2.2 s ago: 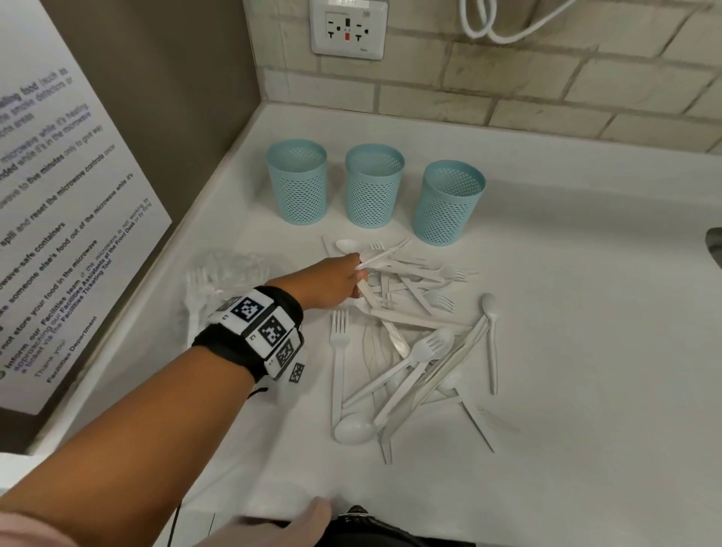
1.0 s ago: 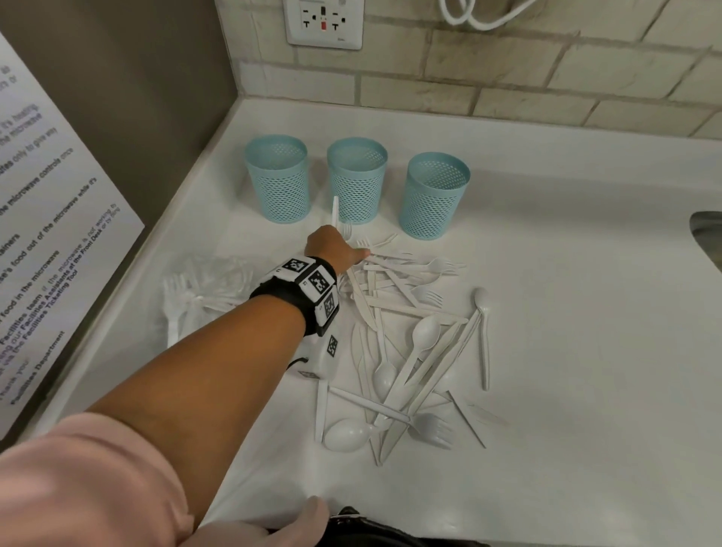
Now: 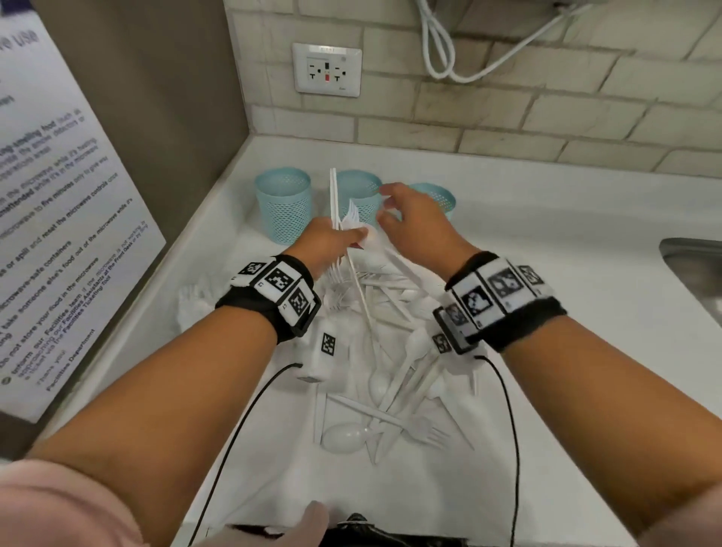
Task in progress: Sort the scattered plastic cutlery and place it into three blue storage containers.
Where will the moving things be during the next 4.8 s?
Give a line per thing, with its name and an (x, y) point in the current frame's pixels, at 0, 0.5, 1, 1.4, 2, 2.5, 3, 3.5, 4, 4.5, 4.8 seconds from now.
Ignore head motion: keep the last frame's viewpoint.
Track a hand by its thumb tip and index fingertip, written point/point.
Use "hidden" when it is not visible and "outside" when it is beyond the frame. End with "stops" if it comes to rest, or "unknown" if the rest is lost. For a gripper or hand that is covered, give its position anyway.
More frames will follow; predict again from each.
white plastic spoon: (389, 255) (367, 258) (466, 153) (438, 181) (429, 189) stops
white plastic knife: (360, 289) (346, 286) (349, 260) (351, 254) (346, 262) (344, 245) (320, 177) (294, 180) hidden hidden hidden
white plastic fork: (349, 229) (334, 232) (347, 216) (346, 230) (343, 236) (324, 220) (272, 211) (255, 217) (294, 217) (341, 202) (367, 201)
white plastic fork: (335, 228) (321, 232) (335, 208) (328, 217) (321, 223) (302, 216) (247, 206) (225, 205) (266, 212) (296, 221) (315, 234)
left hand: (365, 228)/(357, 236) (342, 217)/(345, 241) (351, 197)/(363, 204) (352, 222)/(366, 220) (353, 224)/(369, 220) (333, 209)/(342, 196) (276, 187)/(274, 175) (255, 196)/(261, 185) (296, 195)/(312, 195) (305, 190)/(343, 214) (319, 191)/(358, 238)
right hand: (375, 206)/(374, 191) (355, 253)/(352, 271) (475, 140)/(471, 135) (441, 179)/(444, 168) (355, 184)/(358, 199) (339, 216)/(349, 236) (333, 165)/(337, 169) (307, 153)/(308, 162) (283, 171)/(295, 189) (354, 150)/(345, 167) (356, 162)/(356, 150)

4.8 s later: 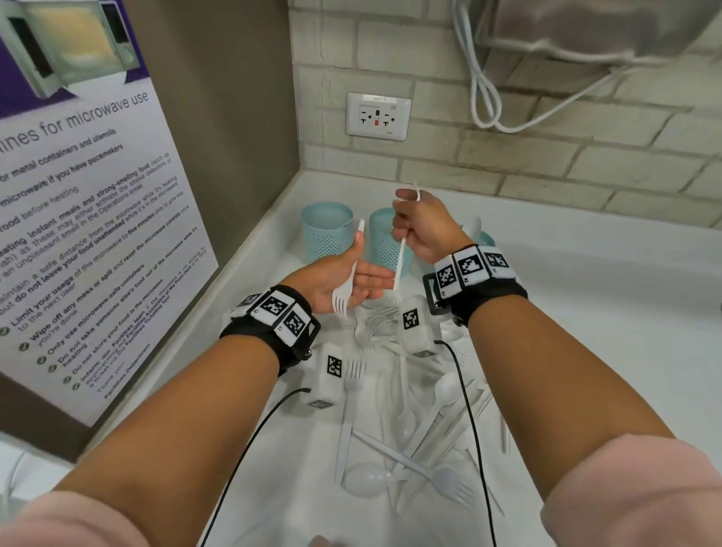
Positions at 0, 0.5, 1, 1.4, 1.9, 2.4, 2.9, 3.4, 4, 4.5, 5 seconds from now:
white plastic fork: (404, 242) (408, 254) (401, 270) (409, 237) (393, 250) (426, 204) (404, 225) (394, 220) stops
white plastic fork: (352, 271) (368, 281) (381, 266) (405, 250) (391, 262) (430, 207) (408, 228) stops
white plastic knife: hidden hidden hidden hidden hidden hidden hidden hidden (357, 298) (344, 282) (348, 289)
small bunch of white plastic forks: hidden hidden hidden hidden hidden hidden hidden (403, 320) (398, 316) (377, 313) (379, 308)
left hand: (359, 231)/(392, 278) (382, 274)/(391, 301) (361, 235)/(368, 240) (373, 262)/(400, 290) (379, 278)/(384, 284) (356, 277)/(361, 276) (346, 307)/(341, 316) (369, 326)/(347, 320) (368, 327)/(348, 326) (352, 297)/(348, 302) (348, 311)/(344, 316)
right hand: (396, 205)/(397, 195) (388, 244)/(379, 248) (375, 253)/(368, 268) (409, 208)/(397, 208) (382, 233)/(371, 243) (408, 208)/(408, 211) (402, 222)/(410, 221) (419, 304)/(414, 288) (407, 313)/(410, 300) (387, 300)/(409, 318) (379, 313)/(403, 309)

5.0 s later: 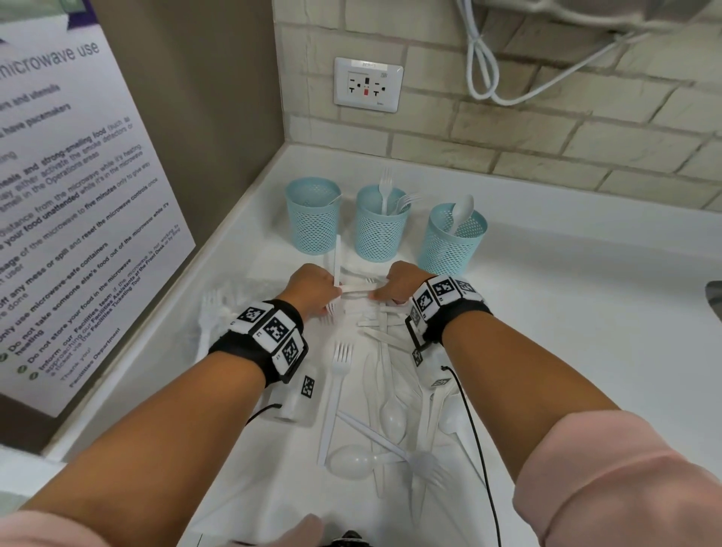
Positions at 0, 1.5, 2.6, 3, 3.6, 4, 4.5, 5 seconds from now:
white plastic knife: (337, 268) (348, 260) (360, 239) (369, 238) (361, 232) (366, 251) hidden hidden
white plastic spoon: hidden (352, 235) hidden hidden (354, 216) (368, 234) (401, 241) (501, 206)
small bunch of white plastic forks: (370, 289) (408, 234) (377, 248) (378, 238) (355, 248) (355, 258) (373, 251) (373, 254)
left hand: (338, 291)/(334, 296) (333, 248)/(333, 225) (357, 236)/(363, 236) (379, 272)/(380, 243) (365, 248)/(379, 250) (365, 256)/(377, 256) (381, 253)/(390, 261) (375, 247)/(392, 254)
right hand: (369, 294)/(395, 289) (400, 221)/(392, 234) (365, 243)/(367, 248) (373, 230)/(370, 239) (367, 249)/(343, 238) (377, 237)/(365, 239) (420, 209)/(424, 210) (520, 188)/(517, 199)

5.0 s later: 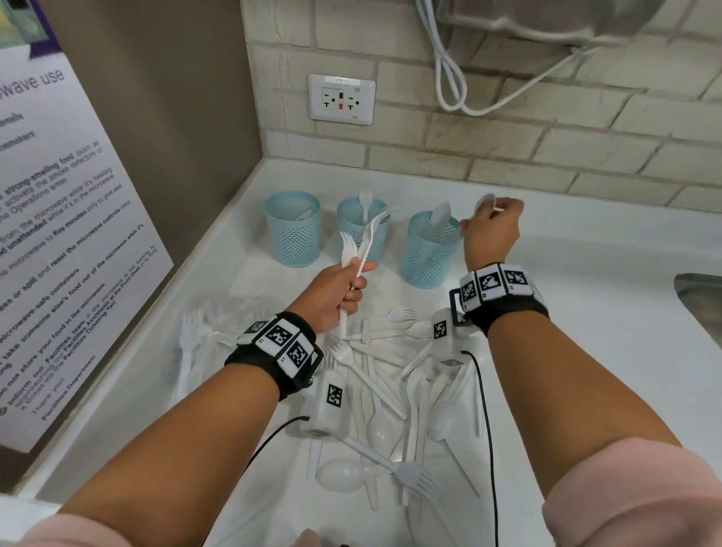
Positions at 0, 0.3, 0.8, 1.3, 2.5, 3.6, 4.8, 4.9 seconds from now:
white plastic knife: hidden hidden hidden (345, 265) (306, 199) (277, 197) (275, 216) (275, 216)
white plastic spoon: (476, 212) (455, 219) stops
small bunch of white plastic forks: (354, 265) (349, 265) (350, 276) (363, 246) (385, 199) (381, 213) stops
bunch of white plastic forks: hidden hidden hidden hidden hidden (384, 321) (423, 334) (423, 329)
left hand: (356, 258)/(374, 264) (356, 258)/(371, 261) (352, 259)/(372, 266) (356, 259)/(354, 277) (300, 232)/(314, 217) (290, 194)/(271, 203) (403, 349)/(390, 321) (402, 345)/(387, 321)
right hand: (493, 195)/(491, 204) (433, 197)/(448, 190) (367, 234)/(380, 235) (342, 240)/(355, 236) (400, 178)/(392, 171) (417, 207)/(404, 208) (422, 343)/(440, 348) (417, 343)/(432, 347)

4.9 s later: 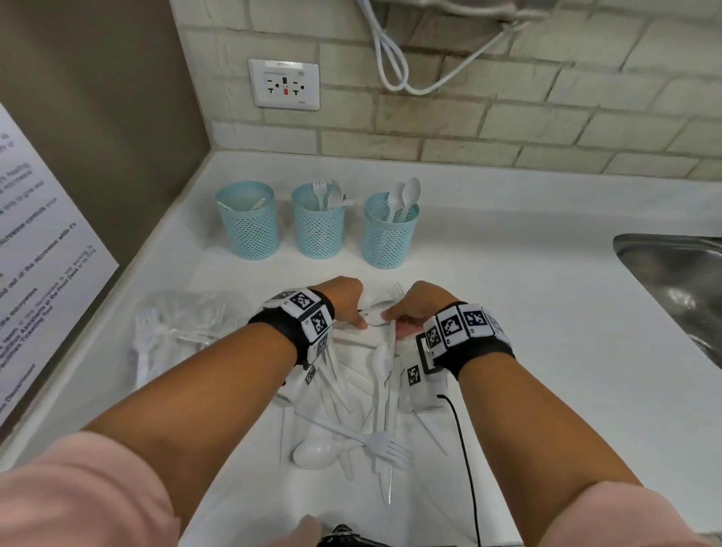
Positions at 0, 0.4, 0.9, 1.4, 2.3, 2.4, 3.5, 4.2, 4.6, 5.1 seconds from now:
white plastic spoon: (369, 309) (359, 299) (326, 263) (308, 248) (312, 250) (310, 250) (305, 252) (300, 271) (288, 245) (293, 239)
bunch of white plastic forks: (385, 307) (379, 294) (363, 258) (330, 245) (324, 247) (326, 247) (331, 240) (313, 220) (354, 155) (327, 191)
left hand: (368, 325)/(352, 303) (358, 311)/(345, 296) (344, 263)/(343, 265) (328, 251)/(331, 243) (321, 241)/(328, 247) (317, 243)/(329, 246) (313, 245)/(317, 246) (297, 248)/(311, 246) (290, 228)/(294, 232) (283, 229)/(299, 228)
right hand: (381, 321)/(396, 323) (375, 304)/(379, 310) (361, 257)/(359, 247) (332, 228)/(326, 223) (324, 235)/(317, 229) (330, 237)/(321, 229) (320, 226)/(321, 234) (301, 204)/(297, 217) (329, 156)/(329, 170) (314, 188)/(325, 188)

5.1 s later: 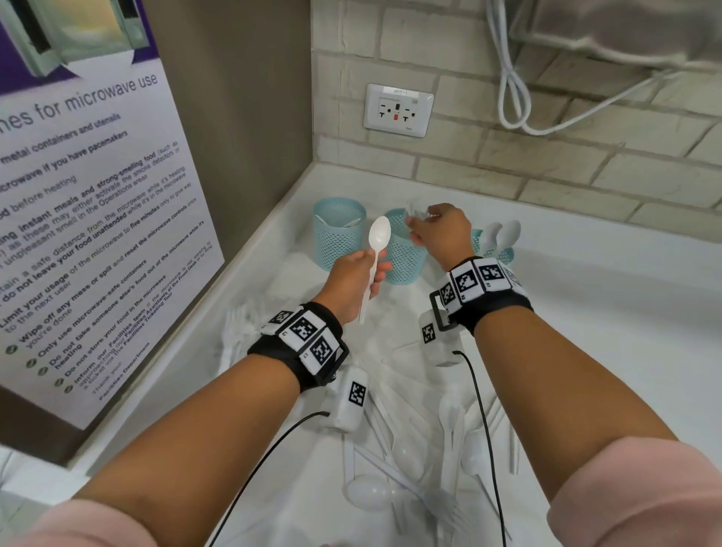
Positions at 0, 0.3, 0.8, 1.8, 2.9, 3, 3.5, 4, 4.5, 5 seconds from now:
white plastic spoon: (373, 259) (389, 271) (536, 215) (496, 250) stops
white plastic fork and spoon bunch: hidden hidden hidden hidden (373, 339) (372, 337) (381, 334) (374, 325) (391, 277) (393, 283)
pair of white plastic knives: hidden hidden hidden hidden hidden hidden (425, 338) (426, 308) (423, 260) (419, 263)
pile of white plastic cutlery: (417, 444) (417, 444) (417, 444) (433, 455) (403, 384) (402, 399) stops
left hand: (372, 252)/(387, 253) (395, 252)/(409, 257) (390, 289)/(398, 292) outside/(472, 439) (389, 320)/(379, 310) (378, 307)/(359, 298) (392, 323)/(372, 318) (378, 309)/(378, 311) (402, 267)/(405, 265) (404, 279)/(404, 272)
right hand: (408, 215)/(418, 217) (387, 220)/(400, 203) (576, 205)/(579, 176) (462, 416)/(509, 422) (426, 316)/(433, 309) (425, 318)/(433, 315) (416, 341)/(424, 327) (435, 312)/(439, 320) (415, 265)/(408, 256) (409, 265)/(414, 260)

